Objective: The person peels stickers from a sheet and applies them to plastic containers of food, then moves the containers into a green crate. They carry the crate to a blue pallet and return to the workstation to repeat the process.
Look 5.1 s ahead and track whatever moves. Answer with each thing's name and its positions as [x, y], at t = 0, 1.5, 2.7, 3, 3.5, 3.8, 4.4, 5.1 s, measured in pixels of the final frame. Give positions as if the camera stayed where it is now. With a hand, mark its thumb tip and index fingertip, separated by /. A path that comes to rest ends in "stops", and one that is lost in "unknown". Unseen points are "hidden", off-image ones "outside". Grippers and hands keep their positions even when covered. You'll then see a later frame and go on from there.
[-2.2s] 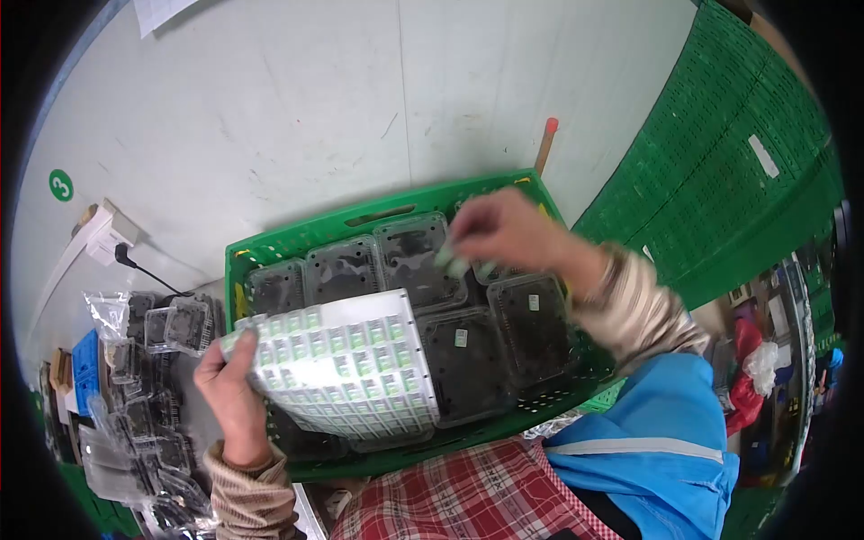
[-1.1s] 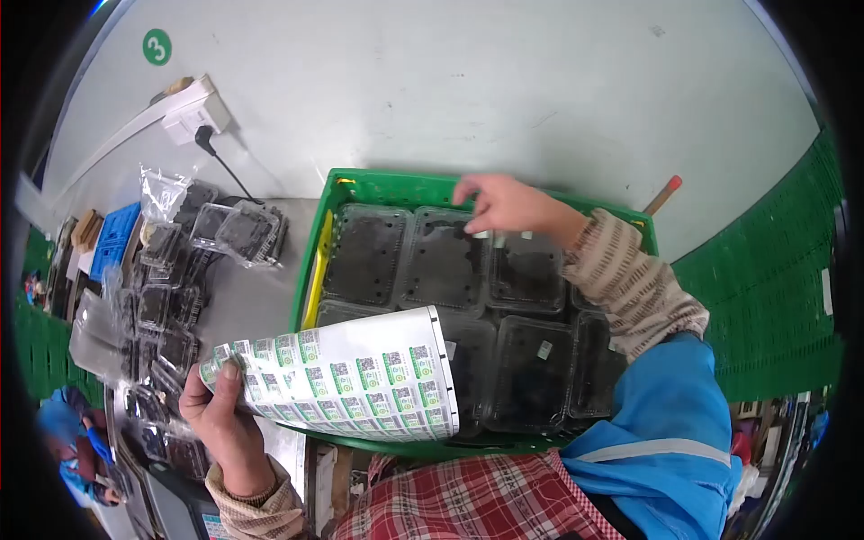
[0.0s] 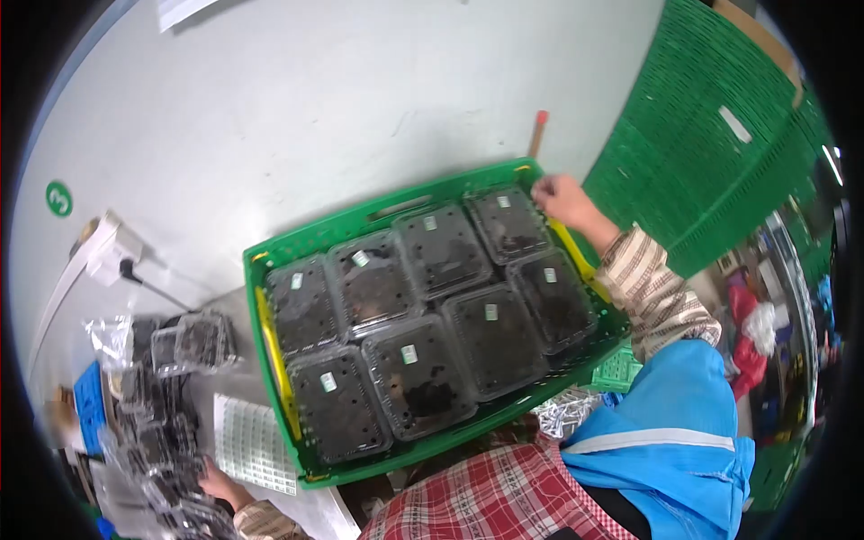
clear food container with sticker: [510, 224] [469, 341] [499, 344] [498, 347] [496, 350] [500, 338] [468, 295] [504, 228]
left hand: [205, 461]/[204, 473] [483, 378]/[445, 300] [500, 336]/[507, 320] [498, 338]/[504, 326] [452, 480]/[450, 479] [435, 478]/[432, 480] [479, 334]/[475, 320] [486, 221]/[469, 201]
right hand: [528, 192]/[535, 197] [506, 374]/[487, 297] [570, 230]/[544, 223] [568, 225]/[544, 221] [581, 301]/[549, 266] [539, 387]/[520, 381] [566, 305]/[562, 294] [569, 247]/[572, 242]

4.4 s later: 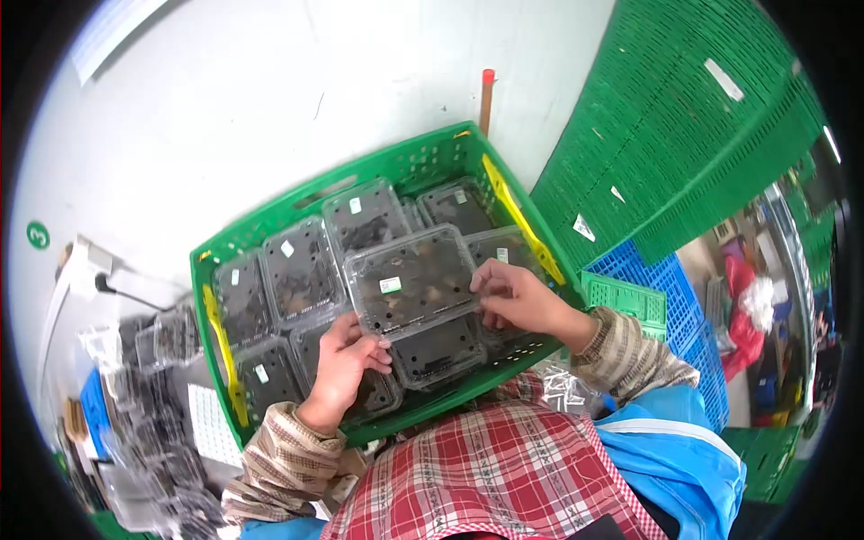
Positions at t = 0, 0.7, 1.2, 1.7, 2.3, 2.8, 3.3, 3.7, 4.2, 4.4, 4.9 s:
green folding crate: [378, 286] [378, 286] [407, 265] [532, 290] [720, 461] [705, 533] [713, 534] [745, 493] [743, 477] [734, 471] [708, 462]
clear food container with sticker: [410, 281] [450, 205] [435, 204] stops
left hand: [376, 339]/[378, 321] [368, 216]/[354, 194] [222, 341]/[205, 340] [403, 275]/[388, 274] [736, 430]/[734, 419] [742, 497]/[744, 489] [747, 464]/[748, 458] [747, 431]/[745, 424] [737, 421]/[734, 419] [720, 430]/[718, 431] [684, 443]/[680, 444]
right hand: [483, 305]/[479, 291] [491, 233]/[498, 226] [538, 221]/[547, 201] [629, 262]/[629, 242] [739, 486]/[745, 474] outside outside [723, 536]/[721, 539] [738, 499]/[736, 498] [719, 493]/[716, 494] [694, 490]/[693, 492]

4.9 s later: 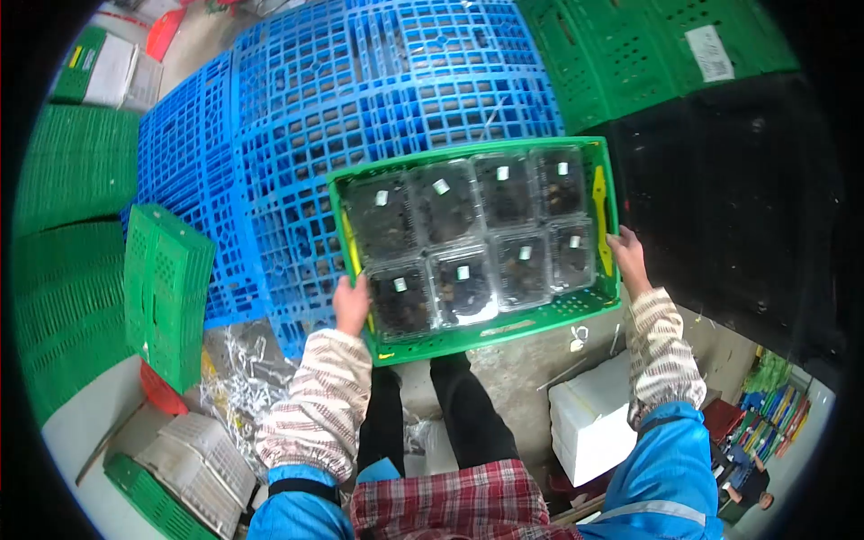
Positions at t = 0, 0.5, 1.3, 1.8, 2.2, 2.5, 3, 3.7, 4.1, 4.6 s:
green folding crate: [475, 246] [362, 406] hidden hidden hidden hidden hidden hidden hidden hidden
green folding crate: hidden [168, 502] [168, 502] [168, 502] [170, 522] [163, 527] outside [159, 539] [158, 537] outside
white paper label: hidden hidden hidden hidden hidden [137, 505] [137, 505] [140, 526] [156, 519] [160, 520]
left hand: [360, 273]/[359, 283] [294, 484]/[300, 479] outside outside outside outside outside outside outside outside
right hand: [604, 238]/[615, 227] [328, 503]/[329, 487] [181, 537]/[183, 532] outside outside outside [129, 511]/[129, 508] [142, 537]/[142, 535] [151, 528]/[147, 525] [132, 510]/[130, 506]

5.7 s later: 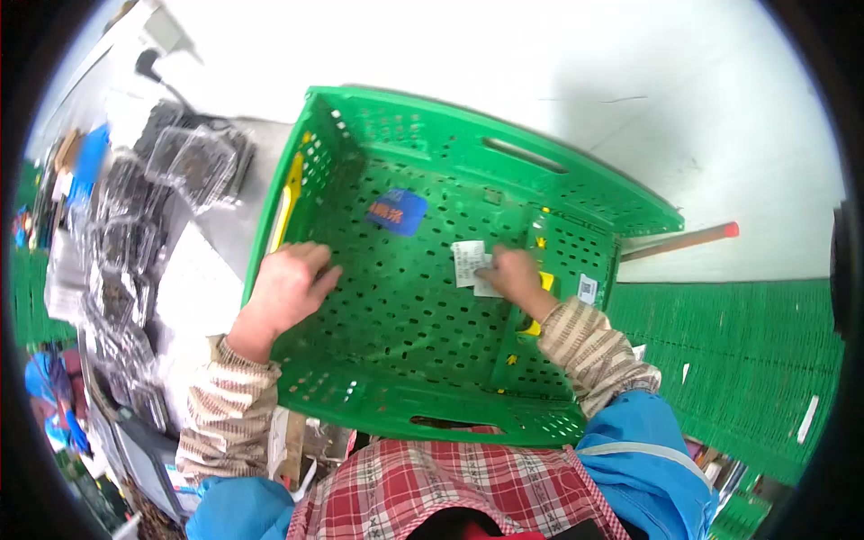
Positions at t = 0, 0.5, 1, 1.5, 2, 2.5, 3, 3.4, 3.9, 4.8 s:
green folding crate: [439, 270] [441, 290] [250, 262] stops
stack of clear food containers: hidden [86, 355] [83, 354] [87, 349] [91, 350] [89, 346] [44, 330] [478, 259] [608, 264] hidden
stack of clear food containers: hidden hidden [94, 394] [86, 392] [92, 371] [92, 376] [65, 354] [153, 270] [413, 226] hidden
left hand: [333, 273]/[315, 272] [308, 321]/[304, 308] [119, 352]/[119, 357] [107, 383]/[109, 389] [105, 370]/[106, 383] [110, 375]/[114, 371] [80, 385]/[84, 362] [282, 216]/[323, 178] [405, 197]/[389, 196] [285, 281]/[277, 258]
right hand: [481, 270]/[496, 264] [545, 392]/[575, 391] [147, 342]/[153, 328] [98, 333]/[110, 317] [102, 317]/[109, 318] [103, 326]/[108, 309] [66, 297]/[77, 278] [573, 244]/[540, 225] [623, 260]/[615, 253] [438, 184]/[464, 129]

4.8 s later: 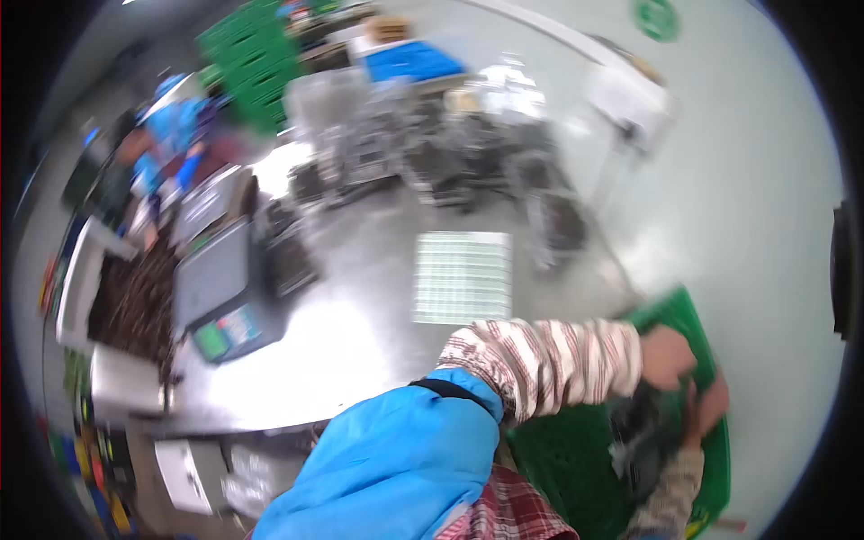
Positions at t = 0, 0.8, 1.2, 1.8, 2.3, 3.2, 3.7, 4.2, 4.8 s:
stack of clear food containers: hidden [375, 156] [389, 196] [435, 285] [406, 275] [390, 269] [366, 242] [384, 251] [639, 359]
stack of clear food containers: [290, 263] [290, 263] [290, 263] [290, 263] [312, 345] [305, 264] [326, 271] [323, 252] [546, 281]
clear food container: hidden [297, 173] [308, 193] [324, 252] [304, 261] hidden hidden hidden hidden
left hand: [668, 375]/[667, 362] [288, 159]/[269, 161] [299, 173]/[294, 175] [307, 231]/[298, 235] [276, 302]/[260, 298] [278, 241]/[265, 242] [292, 244]/[293, 247] [296, 233]/[304, 242] [524, 263]/[532, 266]
right hand: [695, 385]/[721, 373] [340, 135]/[355, 117] [330, 175]/[345, 162] [389, 241]/[414, 226] [355, 231]/[367, 217] [359, 221]/[377, 220] [330, 224]/[331, 197] [359, 217]/[370, 223] [676, 362]/[664, 339]

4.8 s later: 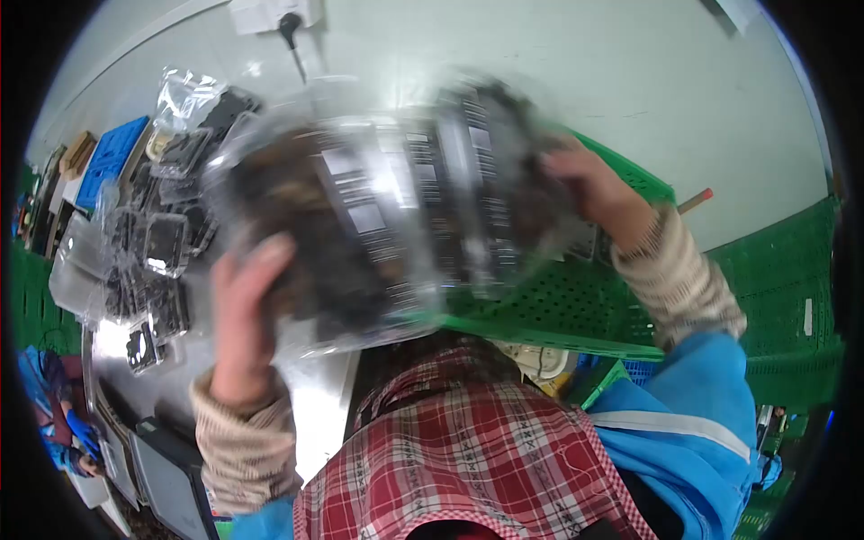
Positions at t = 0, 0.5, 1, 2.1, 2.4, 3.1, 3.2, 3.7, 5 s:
sheet of stickers: [312, 246] [312, 246] [312, 246] [324, 277] [339, 289] [349, 308] [350, 321] [317, 350] [380, 266]
stack of clear food containers: [493, 189] [605, 276] [624, 303] hidden hidden hidden hidden hidden [624, 289]
stack of clear food containers: [324, 229] [557, 265] [480, 269] [469, 279] [469, 279] [469, 279] [469, 279] [469, 279] hidden
left hand: [269, 256]/[287, 242] [557, 260]/[529, 240] [478, 264]/[460, 258] [293, 267]/[287, 234] [351, 287]/[341, 268] [407, 271]/[396, 310] [391, 255]/[394, 280] [270, 338]/[284, 332] [541, 138]/[513, 130]
right hand: [538, 167]/[498, 156] [617, 274]/[620, 269] [631, 293]/[631, 288] [430, 233]/[424, 192] [480, 239]/[473, 218] [477, 254]/[478, 229] [486, 262]/[484, 241] [491, 238]/[490, 235] [624, 274]/[619, 259]

